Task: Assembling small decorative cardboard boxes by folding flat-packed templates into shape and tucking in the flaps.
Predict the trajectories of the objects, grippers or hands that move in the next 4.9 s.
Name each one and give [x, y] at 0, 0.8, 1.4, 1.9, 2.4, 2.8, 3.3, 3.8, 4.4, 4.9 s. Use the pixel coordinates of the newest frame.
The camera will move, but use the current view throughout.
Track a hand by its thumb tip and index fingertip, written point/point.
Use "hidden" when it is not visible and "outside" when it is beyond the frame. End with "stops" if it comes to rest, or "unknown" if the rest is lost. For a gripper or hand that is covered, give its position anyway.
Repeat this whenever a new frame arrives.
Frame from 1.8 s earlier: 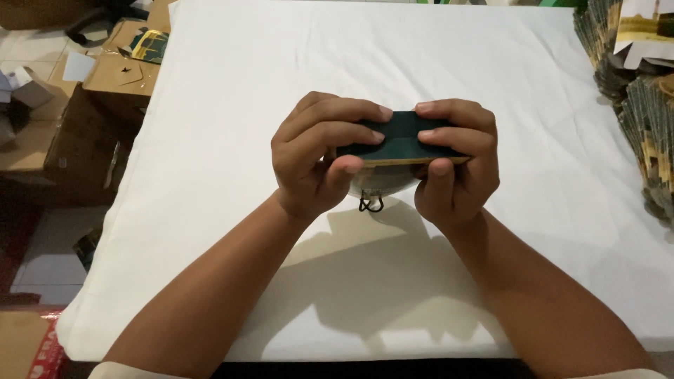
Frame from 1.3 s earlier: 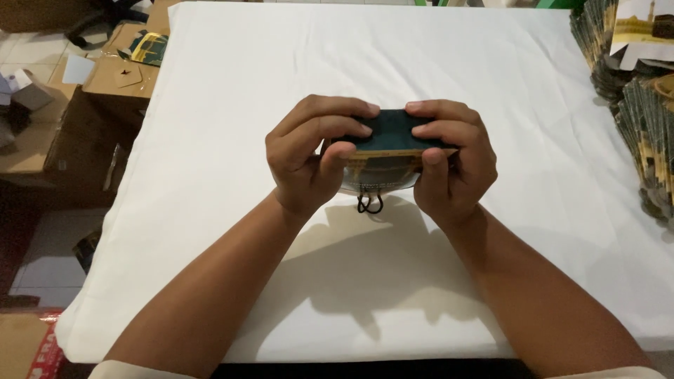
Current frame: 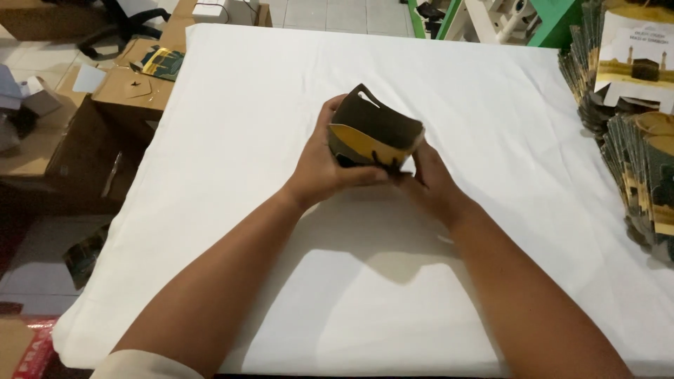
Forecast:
dark green and gold cardboard gift box with cord handle: [375, 135] [379, 153] [387, 153] [381, 152] [383, 153] [382, 155] [378, 158] [392, 157] [388, 158] [391, 149]
left hand: [387, 180]/[355, 98] [368, 189]/[383, 162] [369, 192]/[384, 165] [359, 185]/[369, 176] [360, 194]/[374, 169] [364, 194]/[377, 166] [388, 171]/[389, 129] [378, 151]/[384, 135] [370, 150]/[361, 129] [365, 135]/[338, 106]
right hand: [387, 174]/[392, 125] [402, 149]/[398, 154] [408, 146]/[407, 134] [417, 137]/[427, 135] [408, 58]/[424, 55] [393, 96]/[387, 112] [410, 130]/[406, 121] [421, 146]/[417, 125] [428, 149]/[431, 128] [420, 150]/[459, 119]

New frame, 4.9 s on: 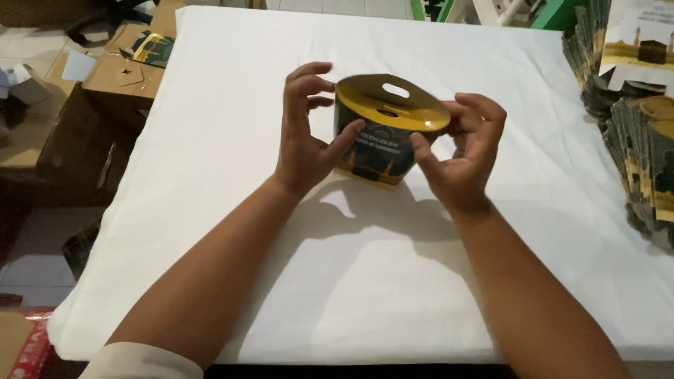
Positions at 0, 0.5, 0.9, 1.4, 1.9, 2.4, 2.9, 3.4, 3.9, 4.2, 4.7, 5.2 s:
dark green and gold cardboard gift box with cord handle: [385, 135] [366, 126] [370, 147] [369, 153] [390, 119] [388, 126] [387, 144] [389, 144] [395, 145] [387, 141] [387, 142] [400, 138]
left hand: [359, 120]/[330, 89] [368, 131]/[366, 108] [368, 142]/[377, 131] [372, 149]/[377, 140] [377, 136]/[364, 105] [350, 123]/[368, 116] [387, 132]/[370, 136] [349, 116]/[376, 132] [392, 159]/[390, 130] [393, 154]/[389, 124] [387, 162]/[396, 127] [386, 155]/[402, 116]
right hand: [416, 136]/[456, 103] [385, 159]/[387, 126] [379, 162]/[388, 117] [380, 156]/[388, 118] [439, 137]/[449, 84] [443, 126]/[418, 100] [396, 133]/[403, 136] [425, 118]/[400, 132] [429, 116]/[429, 102] [396, 136]/[396, 133] [410, 135]/[408, 127] [448, 155]/[457, 148]

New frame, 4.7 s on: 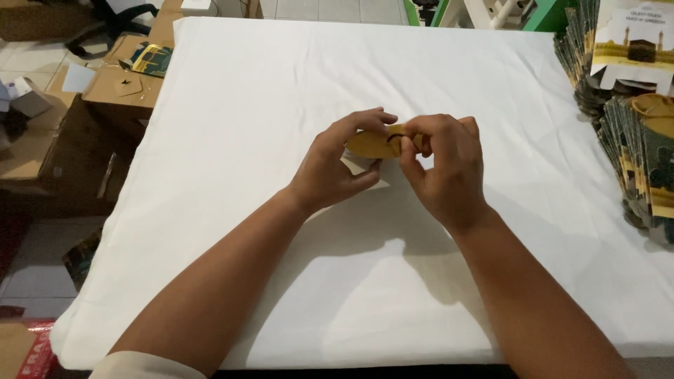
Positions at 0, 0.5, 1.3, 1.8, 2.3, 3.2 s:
left hand: [384, 165]/[392, 130] [383, 158]/[397, 119] [361, 125]/[327, 78] [376, 140]/[385, 120] [358, 106]/[375, 117] [381, 139]/[362, 109]
right hand: [406, 137]/[403, 129] [443, 156]/[451, 149] [399, 129]/[410, 107] [396, 140]/[430, 92] [397, 124]/[398, 137] [422, 115]/[392, 130]

